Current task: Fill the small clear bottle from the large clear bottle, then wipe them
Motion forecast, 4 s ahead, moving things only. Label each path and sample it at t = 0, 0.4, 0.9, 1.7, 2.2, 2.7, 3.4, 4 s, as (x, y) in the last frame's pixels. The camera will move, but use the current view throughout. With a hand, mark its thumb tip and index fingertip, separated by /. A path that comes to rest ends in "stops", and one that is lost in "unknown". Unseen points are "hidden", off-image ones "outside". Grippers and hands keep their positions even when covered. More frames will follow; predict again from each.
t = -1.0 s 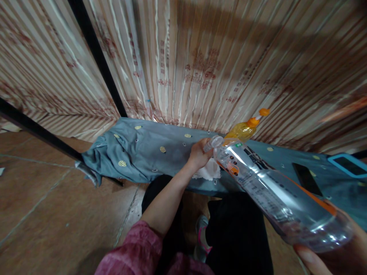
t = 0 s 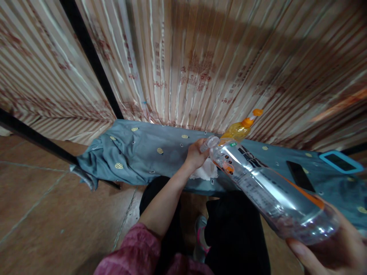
large clear bottle with silver and orange label: (269, 191) (268, 190) (267, 190) (267, 189) (268, 189) (259, 185) (249, 180) (235, 178)
left hand: (211, 149)/(211, 145) (211, 148)/(211, 145) (213, 148)/(212, 146) (213, 148)/(212, 146) (213, 149)/(211, 147) (211, 148)/(211, 144) (213, 150)/(208, 141) (210, 147)/(203, 135)

